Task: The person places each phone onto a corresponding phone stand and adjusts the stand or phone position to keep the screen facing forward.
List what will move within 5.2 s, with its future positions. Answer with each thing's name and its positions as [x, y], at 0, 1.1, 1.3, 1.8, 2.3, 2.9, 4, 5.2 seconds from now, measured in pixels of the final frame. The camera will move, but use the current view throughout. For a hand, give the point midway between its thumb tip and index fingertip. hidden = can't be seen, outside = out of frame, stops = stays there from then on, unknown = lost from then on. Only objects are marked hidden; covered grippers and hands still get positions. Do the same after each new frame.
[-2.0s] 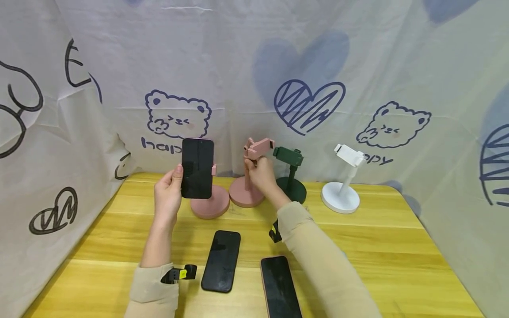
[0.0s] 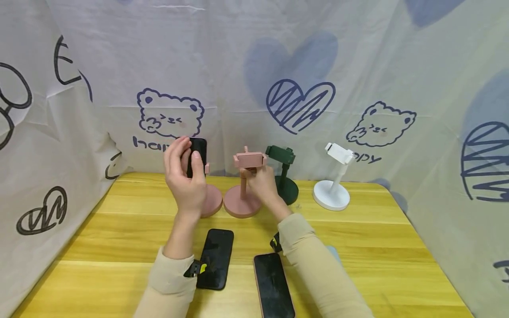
phone in pink case: [274, 285] [274, 285] [274, 285] [274, 285] [274, 285] [274, 285] [274, 287] [272, 268]
left hand: [195, 146] [238, 160] stops
right hand: [246, 161] [245, 163] [244, 163] [244, 165] [245, 177] [252, 215] [263, 265] [265, 236]

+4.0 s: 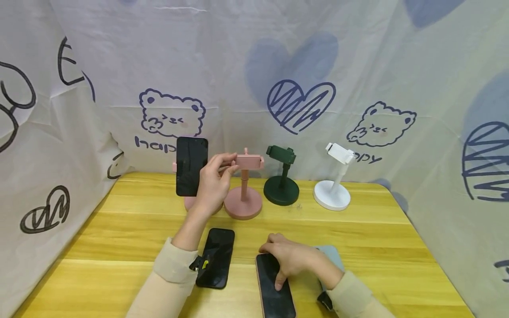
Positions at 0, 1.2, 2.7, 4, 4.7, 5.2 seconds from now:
pink phone stand: [244, 187] [246, 188] [247, 177] [249, 168] stops
phone in pink case: [275, 286] [273, 267] [270, 192] [277, 186] [273, 178] [275, 176]
left hand: [237, 161] [238, 162] [244, 163] [262, 179] [257, 173] [235, 159]
right hand: [264, 265] [265, 236] [284, 178] [288, 175] [272, 183] [275, 183]

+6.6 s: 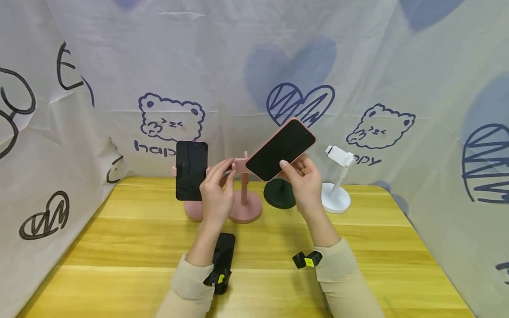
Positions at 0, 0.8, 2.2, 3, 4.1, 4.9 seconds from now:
phone in pink case: [281, 149] [263, 132] [260, 140] stops
right hand: [279, 158] [264, 141] [261, 144] stops

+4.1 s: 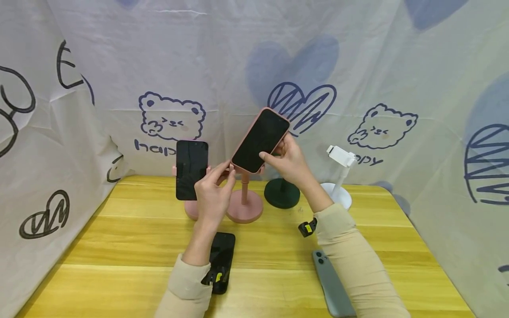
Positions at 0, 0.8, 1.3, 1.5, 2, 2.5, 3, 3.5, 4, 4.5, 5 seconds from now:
phone in pink case: [261, 140] [259, 141] [258, 141] [256, 143] [251, 144] stops
right hand: [262, 142] [261, 141] [259, 141] [257, 142] [254, 144] [257, 133] [258, 128] [256, 128] [254, 129] stops

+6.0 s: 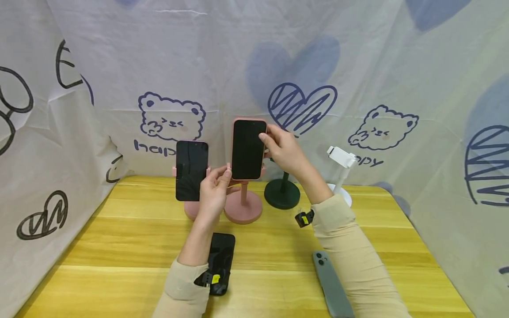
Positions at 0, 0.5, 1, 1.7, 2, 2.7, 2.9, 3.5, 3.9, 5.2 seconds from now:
phone in pink case: [248, 149] [248, 151] [247, 154] [246, 162] stops
right hand: [256, 135] [256, 138] [255, 140] [254, 148] [255, 149] [255, 153] [255, 153] [262, 152] [281, 157] [286, 161]

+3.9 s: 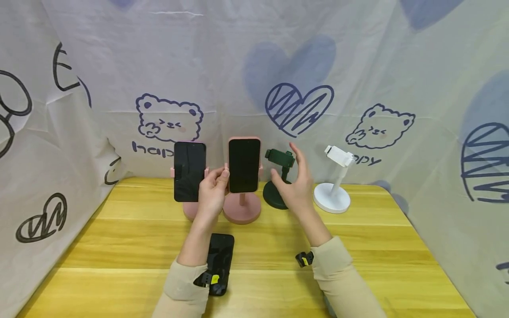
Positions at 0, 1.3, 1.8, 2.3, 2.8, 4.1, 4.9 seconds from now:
dark green phone stand: [284, 175] [283, 178] [286, 190] [289, 203] [290, 204] stops
left hand: [228, 168] [228, 169] [228, 169] [227, 169] [228, 164] [284, 180] [284, 180]
right hand: [278, 156] [284, 161] [285, 172] [287, 184] stops

